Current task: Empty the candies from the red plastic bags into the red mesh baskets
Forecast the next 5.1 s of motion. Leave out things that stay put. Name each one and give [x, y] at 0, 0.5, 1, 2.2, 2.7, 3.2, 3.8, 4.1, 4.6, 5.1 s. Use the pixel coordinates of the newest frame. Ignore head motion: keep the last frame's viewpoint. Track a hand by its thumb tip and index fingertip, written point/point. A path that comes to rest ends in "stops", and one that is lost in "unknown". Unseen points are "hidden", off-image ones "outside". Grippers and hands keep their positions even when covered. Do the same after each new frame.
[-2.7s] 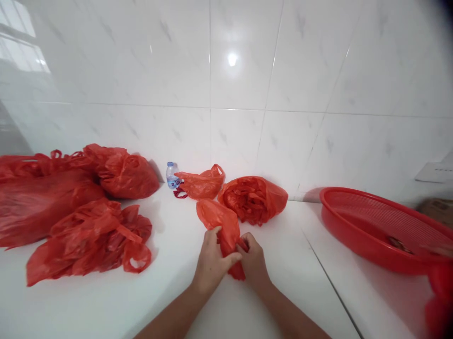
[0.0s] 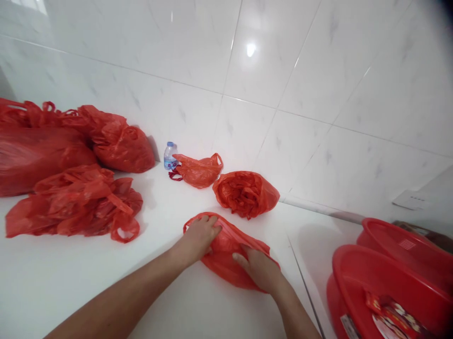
red plastic bag: [228, 250] [230, 252] [225, 241] hidden [230, 249] [230, 249] [227, 249] [227, 248] [232, 250] [239, 246]
handful of wrapped candies: [395, 315] [395, 315] [395, 315] [407, 325] [395, 325] [303, 284] [227, 250] stops
left hand: [213, 251]/[226, 240] [206, 260]/[229, 253] [218, 267]/[231, 277] unknown
right hand: [236, 253]/[238, 252] [235, 257]/[242, 232] [236, 247]/[244, 225] outside/[357, 311] [364, 337]/outside unknown

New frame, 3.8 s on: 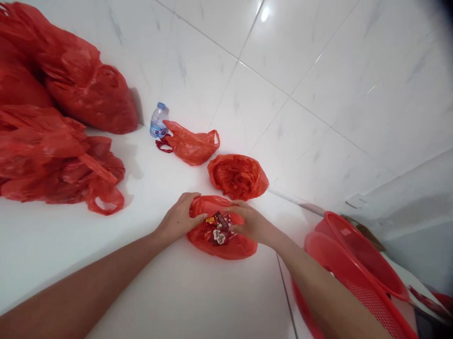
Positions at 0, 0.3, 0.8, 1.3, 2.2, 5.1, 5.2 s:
red plastic bag: [222, 229] [222, 228] [223, 229] [236, 228] [237, 211] [220, 234] [220, 236]
left hand: [206, 213]/[200, 195] [200, 204]/[197, 191] [195, 210]/[200, 197] [188, 194]/[192, 193] [232, 141]/[236, 120] [214, 200]/[214, 204] [218, 201]/[218, 205]
right hand: [229, 233]/[219, 216] [257, 232]/[254, 213] [246, 231]/[243, 226] [275, 221]/[268, 214] [317, 209]/[318, 206] [250, 204]/[233, 217] [242, 205]/[228, 212]

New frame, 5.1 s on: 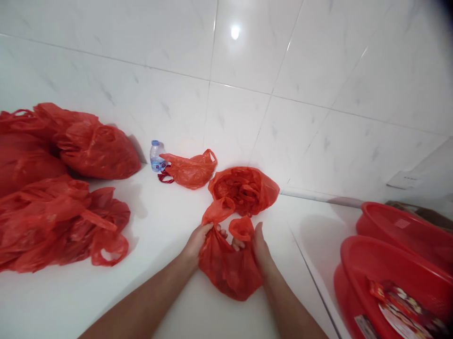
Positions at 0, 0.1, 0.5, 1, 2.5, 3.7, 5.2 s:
red plastic bag: [230, 264] [231, 266] [238, 269] [237, 269] [243, 270] [213, 258] hidden
left hand: [217, 224]/[218, 229] [221, 225]/[222, 229] [241, 245]/[234, 222] [230, 225]/[236, 223] [236, 250]/[239, 254] [200, 251]/[215, 238] [226, 224]/[221, 210]
right hand: [257, 221]/[241, 241] [247, 225]/[234, 235] [242, 226]/[243, 239] [251, 227]/[238, 230] [258, 229]/[252, 225] [254, 230]/[252, 228] [252, 228]/[249, 225]

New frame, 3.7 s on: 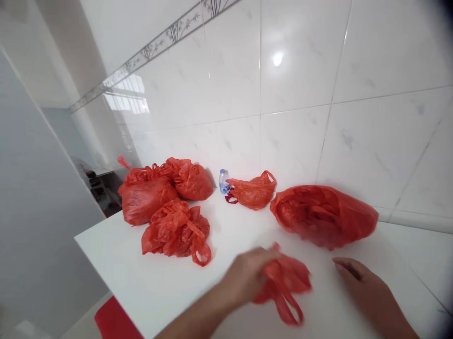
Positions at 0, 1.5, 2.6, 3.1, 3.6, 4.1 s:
red plastic bag: hidden hidden hidden [312, 224] [329, 259] [383, 324]
left hand: [270, 269]/[285, 260] [297, 249]/[288, 232] [298, 224]/[306, 214] [298, 228]/[298, 213] [290, 220]/[286, 203] [318, 265]/[311, 237]
right hand: [339, 265]/[336, 262] [336, 263]/[330, 257] [315, 225]/[312, 216] [318, 228]/[318, 232] [387, 306]/[393, 317] outside

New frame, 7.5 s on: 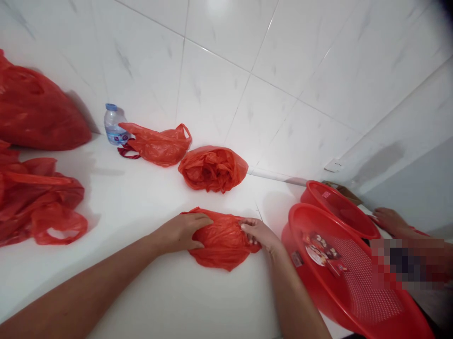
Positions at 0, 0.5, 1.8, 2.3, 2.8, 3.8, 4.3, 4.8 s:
handful of wrapped candies: [322, 245] [322, 245] [308, 238] [310, 225] [311, 207] [226, 244] stops
red and white candy packets: [319, 256] [319, 256] [319, 256] [319, 256] [319, 256] [319, 256] [308, 249] [267, 239]
left hand: [201, 244]/[215, 225] [219, 266]/[212, 270] [200, 210]/[193, 194] [201, 211]/[194, 195] stops
right hand: [241, 225]/[239, 227] [233, 223]/[240, 227] [308, 250]/[308, 231] unknown

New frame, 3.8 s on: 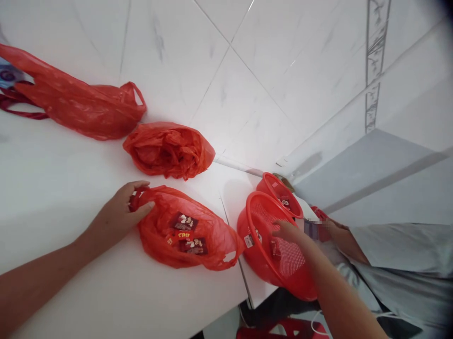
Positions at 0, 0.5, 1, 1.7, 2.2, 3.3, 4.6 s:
red plastic bag: [184, 229] [185, 229] [186, 231] [185, 233] [183, 235] [162, 246] [162, 204]
red and white candy packets: [273, 248] [263, 234] [229, 229] [180, 221] [180, 221] [157, 228] hidden
left hand: [154, 200]/[148, 185] [154, 200]/[148, 184] [154, 202]/[149, 184] [153, 205]/[150, 184] [150, 202]/[145, 181] [69, 236]/[91, 165] unknown

